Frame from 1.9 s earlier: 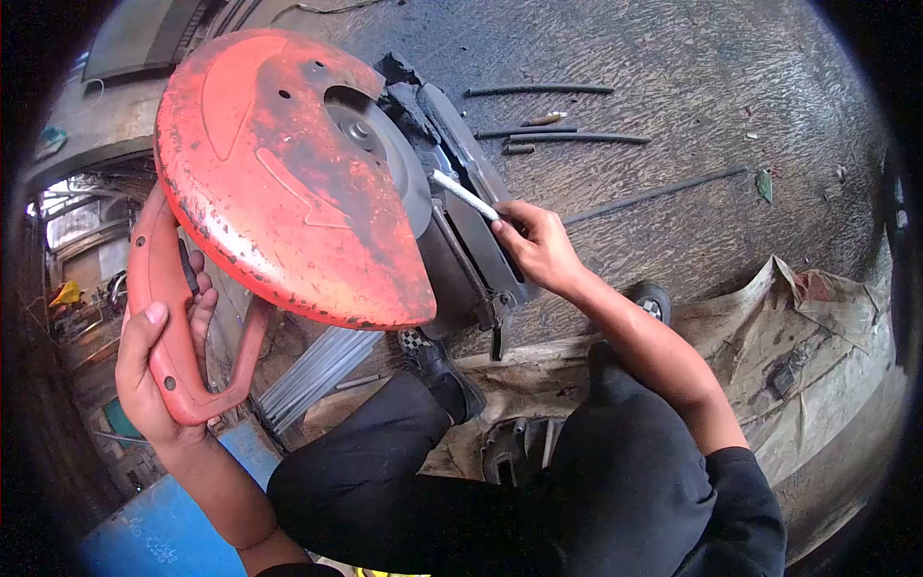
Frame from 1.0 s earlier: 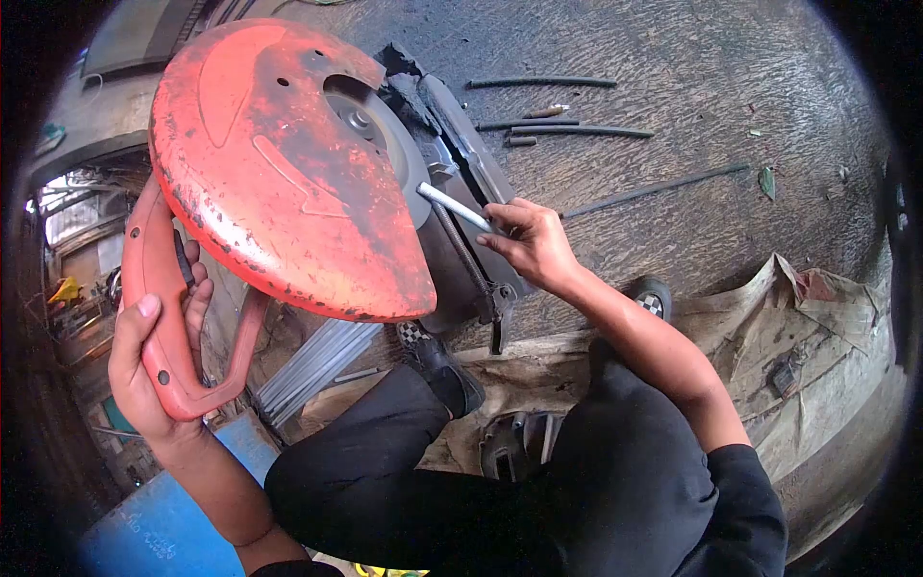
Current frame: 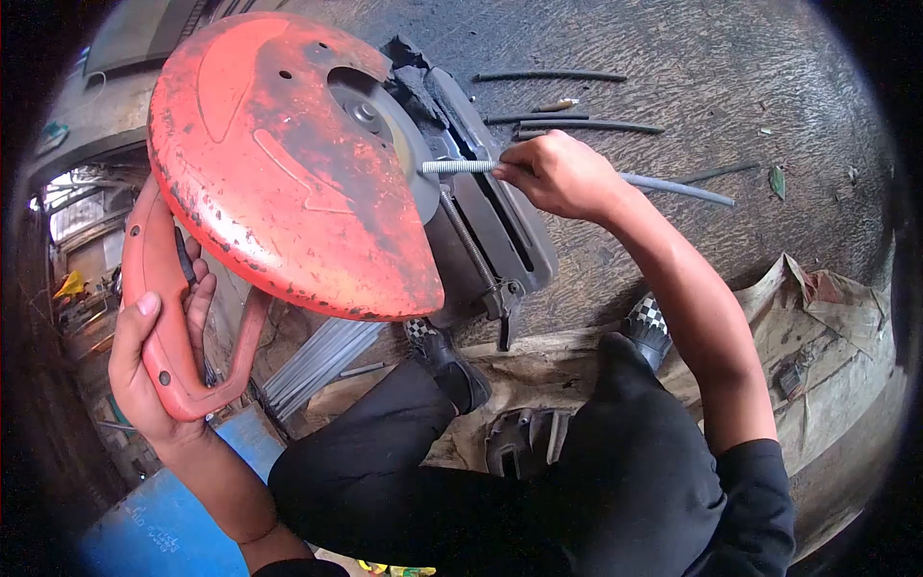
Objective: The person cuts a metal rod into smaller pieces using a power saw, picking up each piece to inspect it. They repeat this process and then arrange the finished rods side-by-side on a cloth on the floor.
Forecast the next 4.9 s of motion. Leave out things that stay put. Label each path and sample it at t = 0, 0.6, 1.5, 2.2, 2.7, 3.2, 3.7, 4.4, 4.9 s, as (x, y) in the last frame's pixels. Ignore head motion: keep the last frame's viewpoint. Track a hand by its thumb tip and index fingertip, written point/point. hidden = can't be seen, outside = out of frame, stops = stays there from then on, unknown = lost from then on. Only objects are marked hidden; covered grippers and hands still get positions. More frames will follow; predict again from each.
silver metal rod: (580, 173) (589, 163) (599, 149) (615, 211) (602, 166) (578, 108) (581, 73) (621, 179) (644, 169)
right hand: (504, 174)/(512, 173) (503, 174)/(519, 170) (519, 162)/(517, 159) (575, 204)/(567, 200) (548, 175)/(544, 146) (504, 149)/(497, 134) (501, 131)/(487, 124) (602, 174)/(581, 157) (633, 178)/(620, 156)

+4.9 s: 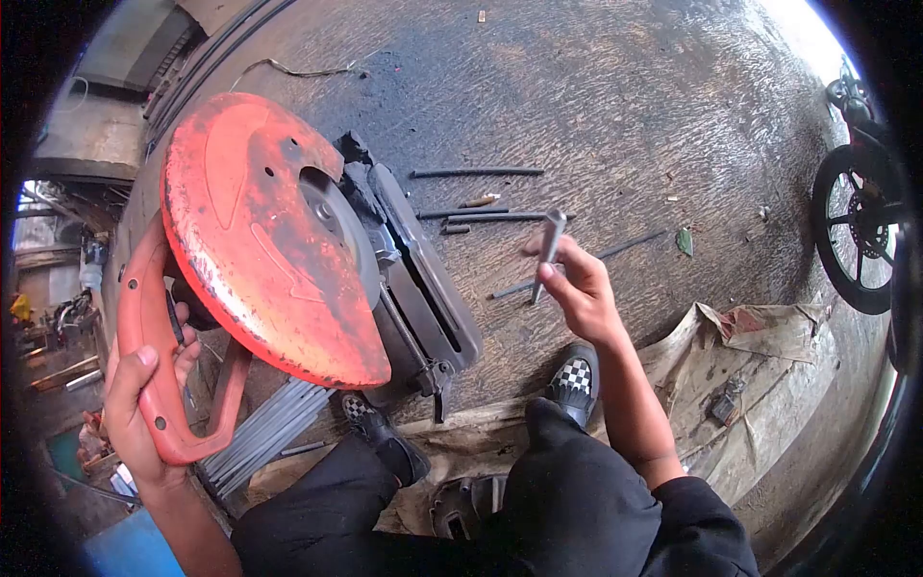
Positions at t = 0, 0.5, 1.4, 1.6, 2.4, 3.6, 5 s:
silver metal rod: (547, 260) (571, 245) (536, 273) (530, 279) (495, 244) (499, 221) (504, 279)
right hand: (537, 268)/(527, 251) (571, 247)/(561, 235) (526, 284)/(529, 264) (524, 281)/(528, 260) (448, 261)/(453, 255) (447, 265)/(449, 254) (483, 285)/(479, 264)

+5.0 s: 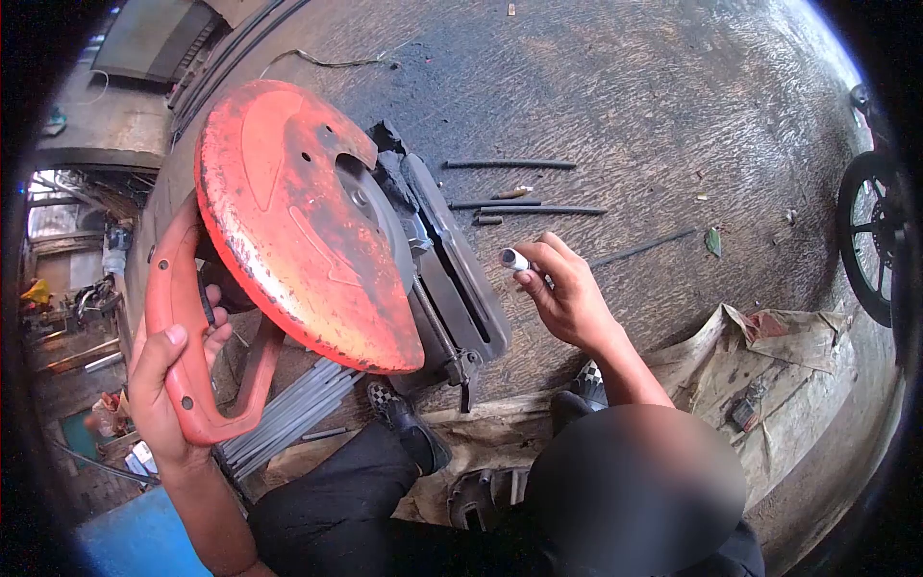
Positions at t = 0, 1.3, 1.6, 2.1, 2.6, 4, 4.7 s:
chop saw with red guard and handle: (300, 237) (299, 236) (299, 237) (276, 239) (276, 239) (276, 239) (292, 251)
silver metal rod: (539, 270) (534, 279) (539, 279) outside hidden hidden (575, 242)
right hand: (518, 276)/(514, 254) (504, 294)/(517, 269) (501, 288)/(518, 263) outside/(210, 538) unknown

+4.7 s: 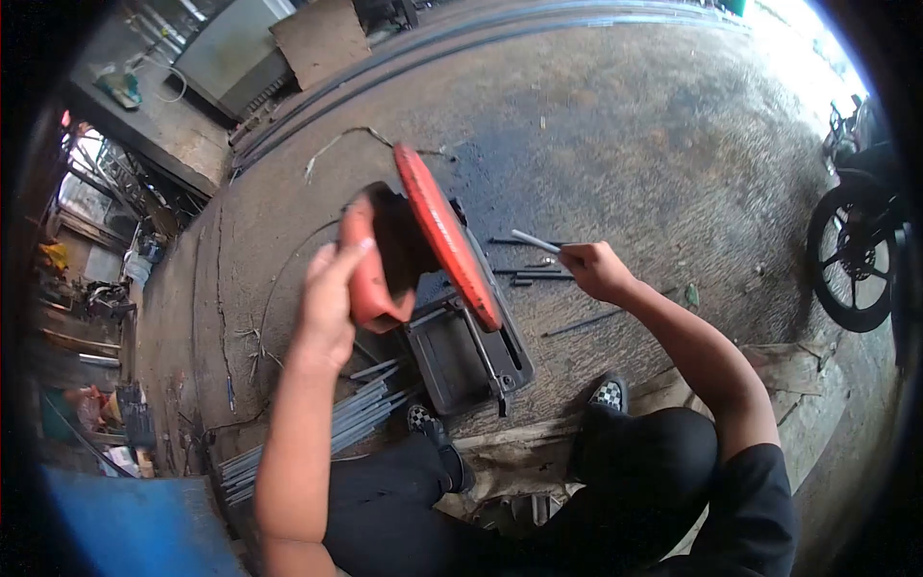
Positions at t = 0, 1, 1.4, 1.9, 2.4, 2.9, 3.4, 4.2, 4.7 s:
silver metal rod: (588, 261) (575, 278) (577, 261) (623, 196) (574, 176) (562, 234) (551, 286) (545, 329) (545, 322)
left hand: (363, 241)/(371, 239) (390, 231)/(374, 219) (386, 231)/(370, 223) (387, 230)/(370, 222) (387, 231)/(372, 221) (383, 231)/(368, 220) (384, 226)/(369, 216) (380, 222)/(366, 217) (371, 227)/(360, 224)
right hand: (566, 260)/(566, 261) (527, 285)/(528, 283) (532, 278)/(524, 272) (675, 231)/(678, 228) (571, 218)/(569, 226) (581, 277)/(579, 277) (545, 282)/(550, 299) (525, 318)/(523, 330) (524, 317)/(524, 316)

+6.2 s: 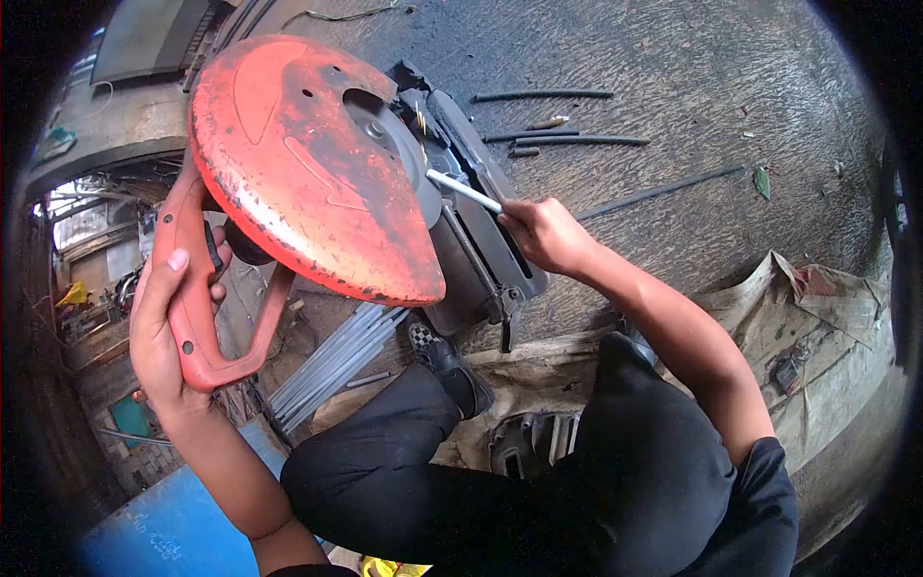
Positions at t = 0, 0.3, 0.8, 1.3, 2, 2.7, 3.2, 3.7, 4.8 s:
silver metal rod: (545, 231) (550, 232) (558, 228) (538, 244) (532, 251) (547, 235) (537, 244) (533, 248) (522, 254)
right hand: (503, 221)/(507, 222) (510, 225)/(508, 213) (515, 223)/(505, 194) (501, 221)/(495, 241) (501, 235)/(507, 237) (517, 229)/(509, 204) (503, 232)/(496, 223) (504, 241)/(496, 216) (492, 234)/(485, 246)

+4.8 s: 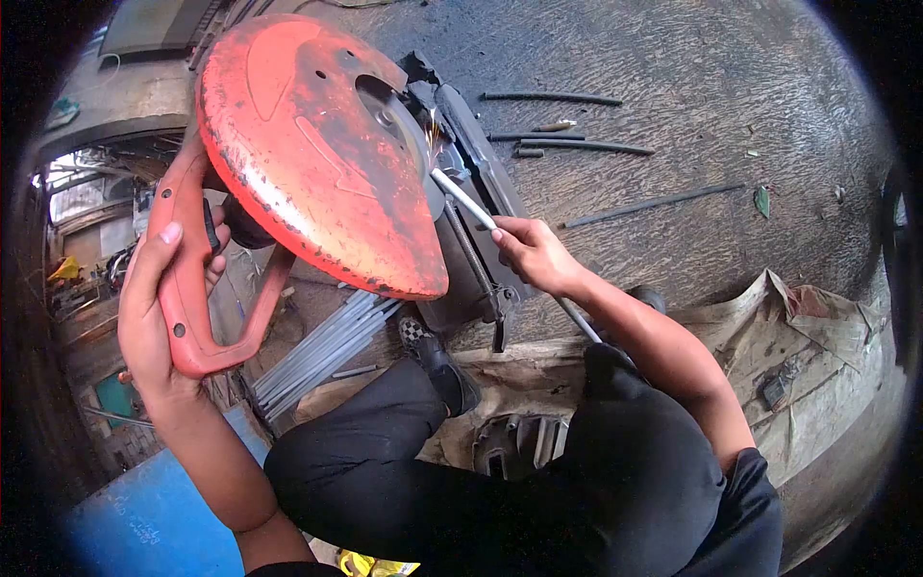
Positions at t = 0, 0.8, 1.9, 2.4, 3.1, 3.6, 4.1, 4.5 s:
silver metal rod: (522, 254) (534, 242) (536, 248) (538, 245) (575, 119) (588, 106) (595, 121) (588, 122)
right hand: (493, 232)/(485, 244) (513, 236)/(498, 202) (507, 234)/(502, 226) (514, 241)/(500, 209) (503, 148)/(522, 142) (501, 147)/(516, 137) (509, 160)/(522, 151) (509, 151)/(524, 144)

